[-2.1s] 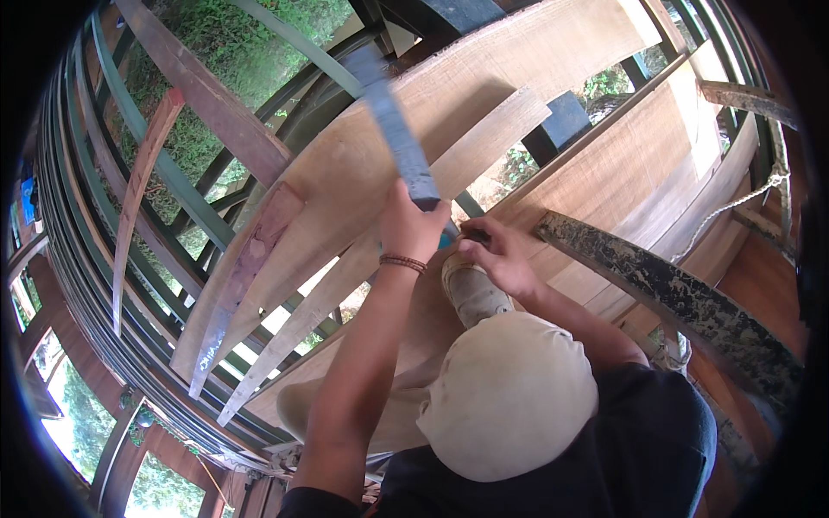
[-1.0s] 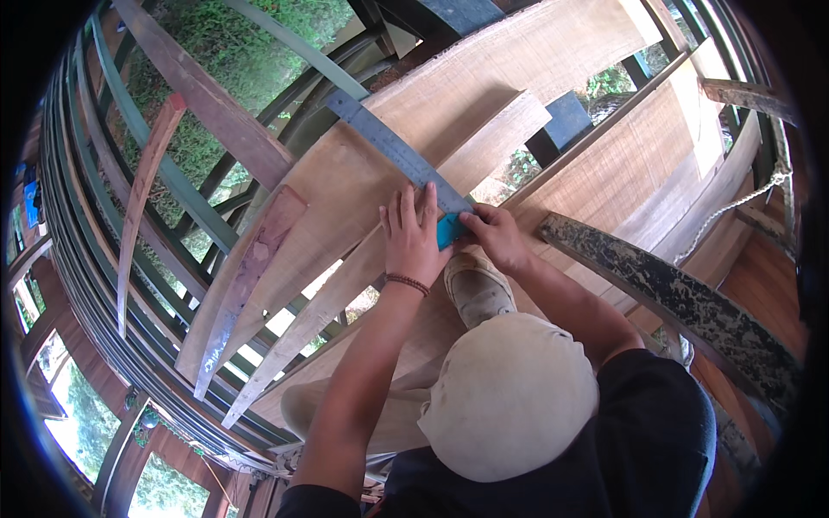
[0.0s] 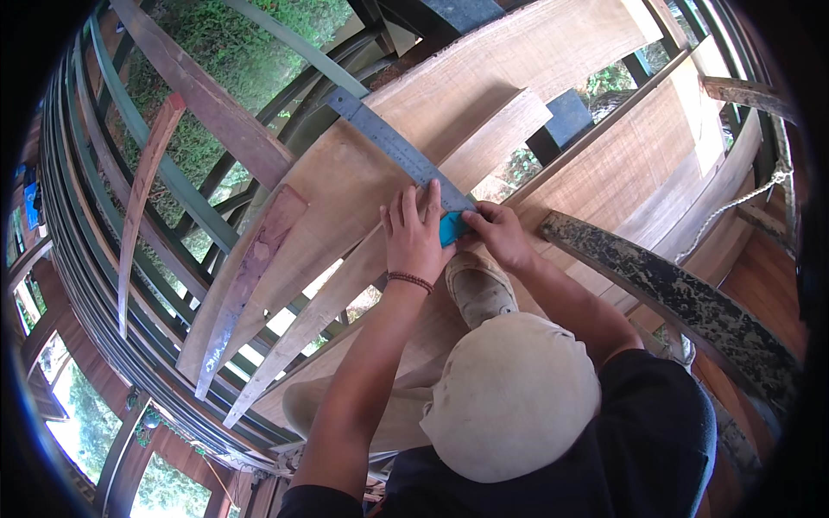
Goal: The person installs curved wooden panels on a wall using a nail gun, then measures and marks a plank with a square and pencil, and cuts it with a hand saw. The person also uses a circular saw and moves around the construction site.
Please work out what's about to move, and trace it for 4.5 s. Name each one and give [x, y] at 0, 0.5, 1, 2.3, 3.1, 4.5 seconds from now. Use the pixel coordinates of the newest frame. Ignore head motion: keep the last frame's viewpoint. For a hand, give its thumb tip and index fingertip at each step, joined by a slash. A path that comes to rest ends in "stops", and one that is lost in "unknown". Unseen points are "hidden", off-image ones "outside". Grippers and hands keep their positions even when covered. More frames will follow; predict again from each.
steel try square with teal handle: [414, 163] [411, 159] [411, 159] [447, 142] [383, 153] [390, 145]
long narrow pale wooden plank: [367, 256] [367, 256] [367, 256] [361, 256] [340, 258] [338, 258]
left hand: [449, 243]/[435, 181] [446, 240]/[434, 181] [445, 239]/[435, 180] [426, 237]/[398, 186] [414, 219]/[399, 179] [431, 229]/[421, 174]
right hand: [469, 212]/[463, 210] [460, 181]/[459, 172] [462, 194]/[460, 187] [498, 213]/[488, 204] [448, 201]/[441, 197] [452, 200]/[446, 195]

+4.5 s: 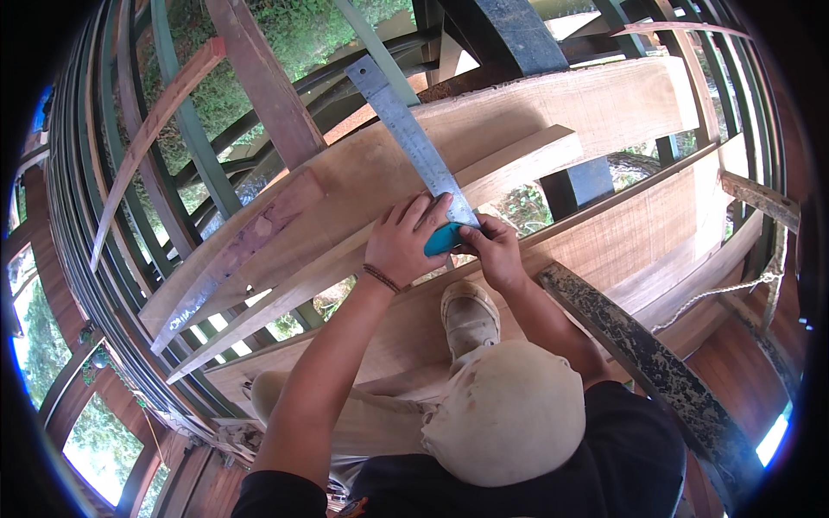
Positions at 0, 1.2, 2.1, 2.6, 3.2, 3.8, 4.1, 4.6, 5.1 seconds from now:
steel try square with teal handle: [422, 158] [420, 155] [420, 152] [545, 146] [544, 144] [424, 160] [416, 157] stops
long narrow pale wooden plank: [345, 256] [346, 258] [347, 255] [345, 274] [347, 277] [334, 249] [345, 263] [351, 259] [352, 256]
left hand: [440, 250]/[448, 197] [440, 249]/[450, 197] [442, 243]/[446, 190] [417, 258]/[407, 212] [421, 270]/[403, 231] [401, 227]/[390, 189] [428, 253]/[404, 202] [438, 249]/[434, 200] [432, 249]/[432, 200]
right hand: [466, 227]/[460, 220] [479, 215]/[478, 206] [472, 224]/[466, 217] [550, 220]/[546, 214] [572, 218]/[565, 212] [472, 220]/[463, 218] [463, 216]/[454, 217] [458, 218]/[451, 215] [453, 217]/[443, 213]

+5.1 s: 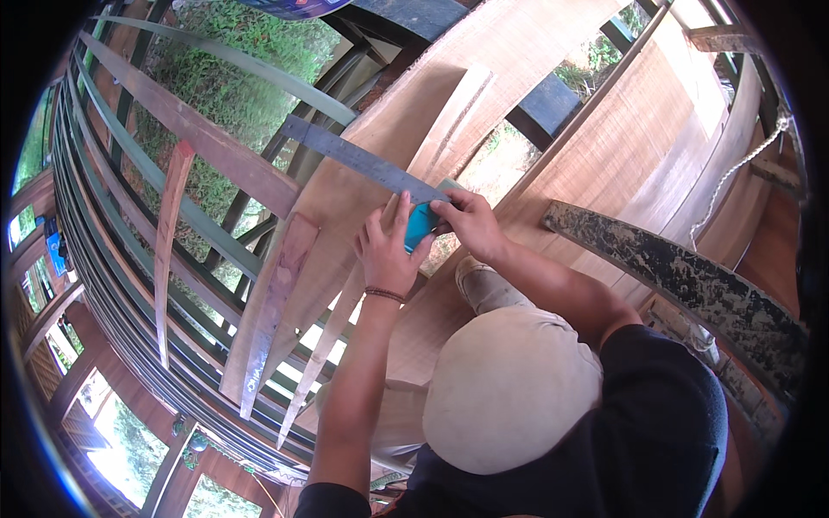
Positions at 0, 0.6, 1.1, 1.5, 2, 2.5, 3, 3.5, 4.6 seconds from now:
steel try square with teal handle: [380, 170] [377, 169] [376, 168] [376, 169] [377, 169] [374, 167] [368, 162] [370, 175] [263, 494]
long narrow pale wooden plank: [359, 272] [358, 274] [359, 275] [359, 276] [360, 275] [365, 278] [364, 279] [373, 270] [301, 409]
small dark pencil: hidden hidden hidden hidden hidden [458, 184] [429, 183] hidden hidden
left hand: [429, 238]/[405, 195] [430, 237]/[405, 195] [432, 237]/[405, 194] [432, 237]/[406, 195] [432, 237]/[405, 194] [434, 237]/[409, 194] [434, 237]/[411, 194] [437, 224]/[409, 181] [311, 501]/[304, 505]
right hand: [434, 201]/[426, 202] [435, 202]/[427, 202] [436, 201]/[429, 202] [436, 202]/[427, 203] [437, 201]/[428, 202] [459, 184]/[453, 179] [435, 186]/[430, 180] [433, 202]/[432, 198] [294, 441]/[298, 437]

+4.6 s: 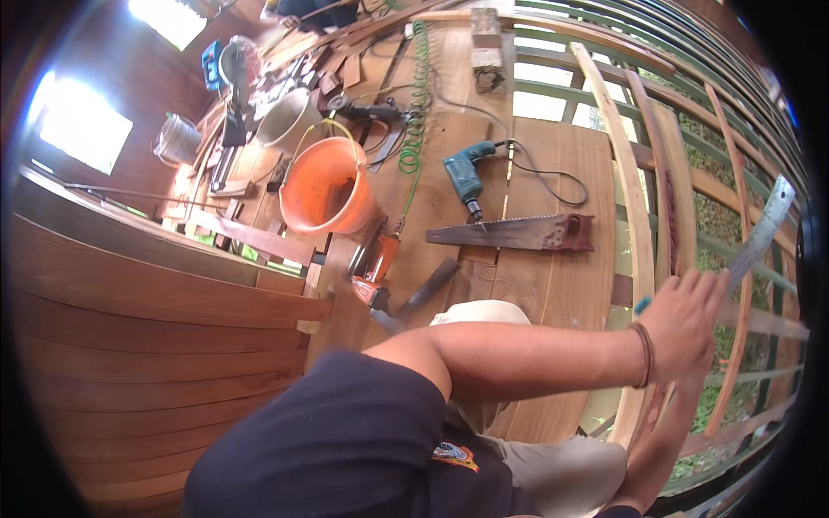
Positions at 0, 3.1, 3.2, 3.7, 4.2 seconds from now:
steel try square with teal handle: [751, 251] [449, 179] stops
hand saw with reddish-brown handle: [525, 233] [525, 233] [525, 233] [525, 233] [535, 258]
left hand: [706, 327]/[715, 279] [690, 303]/[694, 295] [690, 299]/[694, 294] [647, 276]/[649, 264] [616, 283]/[625, 267]
right hand: [684, 321]/[678, 321] [469, 135]/[452, 127] [420, 144]/[412, 142] [499, 241]/[506, 224] [592, 281]/[592, 264]

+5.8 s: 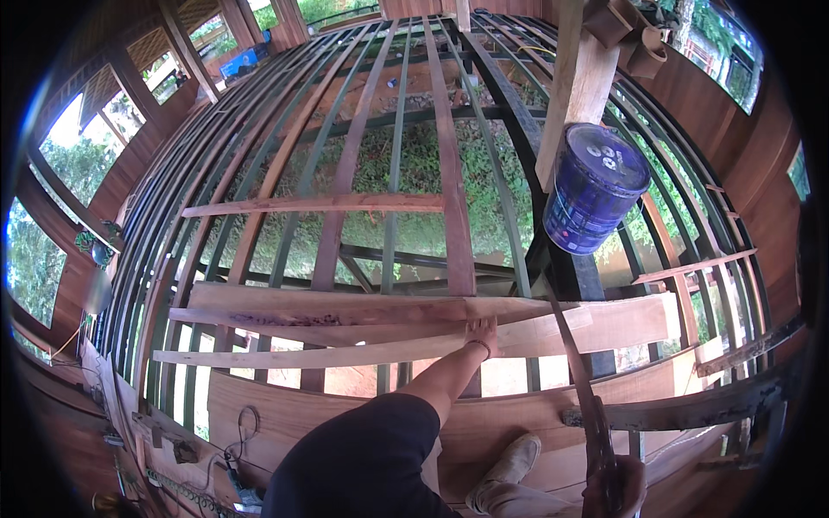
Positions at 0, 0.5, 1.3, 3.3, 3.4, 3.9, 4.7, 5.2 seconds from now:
long narrow pale wooden plank: [408, 348] [386, 374] [384, 406] [452, 397] [455, 398] [415, 393] [397, 402] [399, 405]
hand saw with reddish-brown handle: [586, 401] [613, 349] [527, 420] [513, 506] [516, 489] [526, 450] [525, 431] [530, 453]
left hand: [493, 346]/[488, 319] [496, 374]/[497, 353] [480, 426]/[478, 388] [497, 387]/[466, 387] [500, 388]/[468, 387] [513, 386]/[478, 383] [498, 423]/[493, 390] [495, 422]/[490, 397]
right hand: [609, 470]/[610, 463] [641, 430]/[658, 422] [540, 494]/[543, 489] outside outside [511, 498]/[514, 497] [523, 479]/[526, 479] [531, 504]/[533, 507]

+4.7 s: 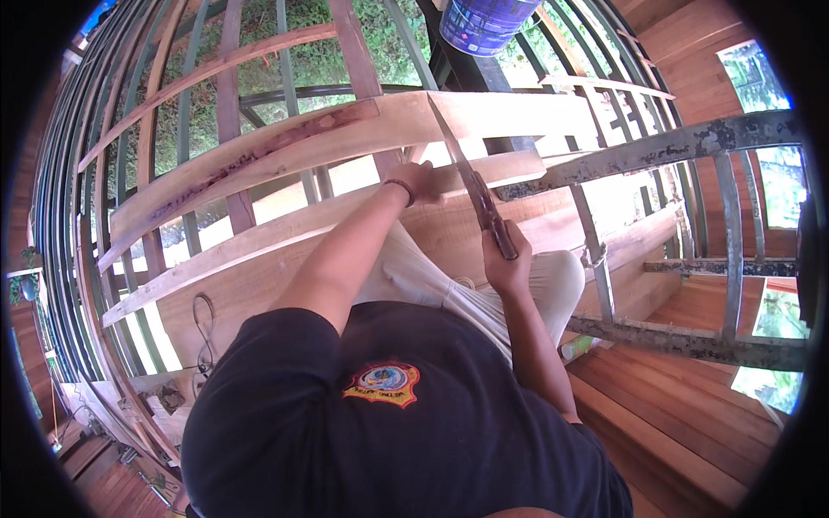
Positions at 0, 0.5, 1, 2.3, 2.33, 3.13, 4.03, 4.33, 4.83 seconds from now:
hand saw with reddish-brown handle: [471, 179] [484, 204] [473, 171] [481, 218] [482, 234] [480, 217] [492, 249] [474, 206] [496, 253]
right hand: [487, 233]/[489, 234] [504, 262]/[507, 266] [488, 230]/[489, 237] [503, 276]/[500, 269] [506, 285]/[504, 278] [500, 275]/[499, 269] [510, 309]/[507, 297] [496, 269]/[497, 260] [513, 308]/[514, 305]

